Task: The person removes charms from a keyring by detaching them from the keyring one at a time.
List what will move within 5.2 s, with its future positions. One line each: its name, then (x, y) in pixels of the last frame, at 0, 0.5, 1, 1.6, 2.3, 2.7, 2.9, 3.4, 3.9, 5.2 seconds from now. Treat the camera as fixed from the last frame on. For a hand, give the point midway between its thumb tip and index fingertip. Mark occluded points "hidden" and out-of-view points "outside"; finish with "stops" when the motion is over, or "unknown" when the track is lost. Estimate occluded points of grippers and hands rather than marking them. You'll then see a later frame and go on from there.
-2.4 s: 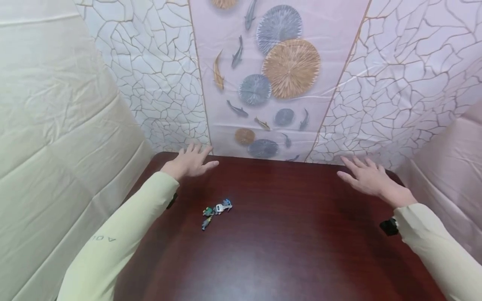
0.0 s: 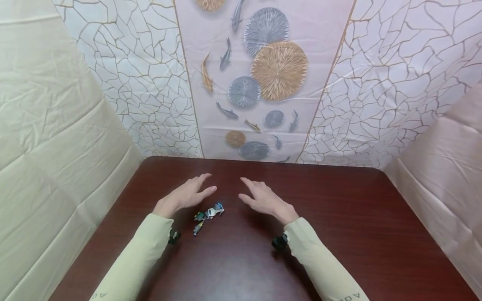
keyring with colorful charms: (209, 215) (209, 215) (209, 215) (209, 215) (210, 215) (209, 215) (210, 217) (213, 214) (217, 214) (239, 201)
left hand: (218, 181) (215, 191) (212, 202) (211, 213) (212, 217) (213, 217) (213, 217) (215, 216) (220, 210) (241, 196)
right hand: (245, 186) (233, 193) (224, 201) (219, 210) (218, 214) (221, 215) (222, 216) (223, 213) (224, 205) (247, 191)

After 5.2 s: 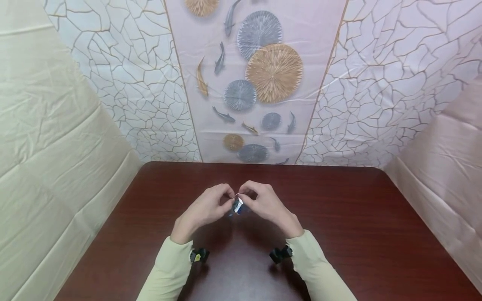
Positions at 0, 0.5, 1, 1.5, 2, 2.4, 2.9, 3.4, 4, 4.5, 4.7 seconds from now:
keyring with colorful charms: (236, 205) (246, 203) (255, 203) (263, 201) (264, 199) (265, 197) (265, 199) (266, 203) (265, 205) (262, 205) (261, 206)
left hand: (238, 200) (248, 197) (253, 196) (261, 194) (263, 194) (262, 191) (264, 191) (265, 194) (265, 193) (264, 189) (266, 188)
right hand: (244, 194) (254, 190) (262, 189) (270, 185) (273, 186) (274, 184) (274, 184) (275, 188) stops

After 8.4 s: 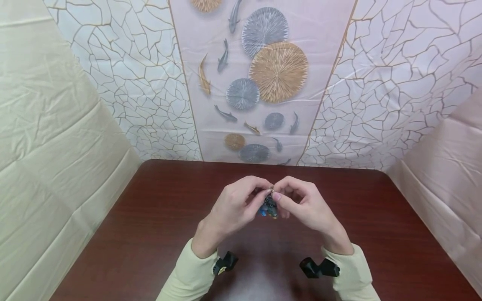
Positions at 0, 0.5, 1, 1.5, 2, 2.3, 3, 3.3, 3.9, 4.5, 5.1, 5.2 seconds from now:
keyring with colorful charms: (269, 206) (269, 204) (269, 201) (267, 200) (267, 195) (267, 195) (270, 200) (271, 198) (274, 200) (270, 190) (264, 187) (264, 188)
left hand: (274, 190) (273, 189) (274, 189) (273, 186) (271, 185) (270, 184) (273, 187) (273, 187) (274, 189) (256, 179) (238, 173) (234, 172)
right hand: (278, 196) (279, 198) (278, 198) (277, 193) (278, 193) (279, 194) (280, 192) (281, 191) (281, 187) (277, 179) (273, 183) (272, 184)

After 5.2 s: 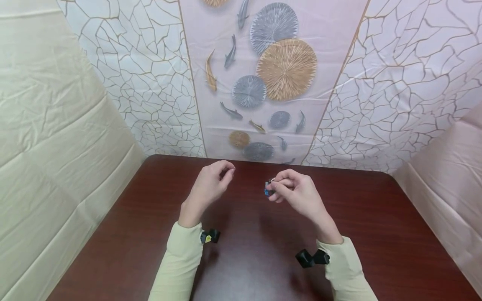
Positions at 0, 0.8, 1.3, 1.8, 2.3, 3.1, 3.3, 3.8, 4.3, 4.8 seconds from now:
keyring with colorful charms: (269, 187) (272, 196) (272, 201) (273, 203) (273, 202) (275, 196) stops
left hand: (238, 170) (219, 174) (211, 188) (208, 192) (208, 186) (219, 172) (227, 173) (244, 180) (273, 196) (279, 196)

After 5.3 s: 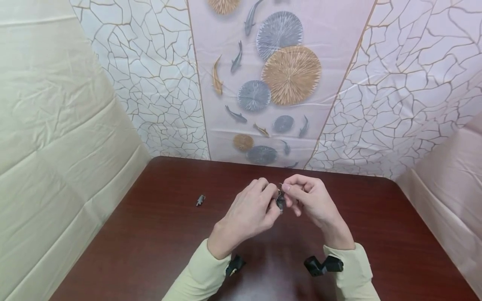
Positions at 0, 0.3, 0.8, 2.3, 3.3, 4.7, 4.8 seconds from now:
keyring with colorful charms: (281, 199) (280, 199) (275, 199) (279, 209) stops
right hand: (287, 188) (286, 189) (285, 191) (285, 195) (283, 200) (287, 201) (288, 201)

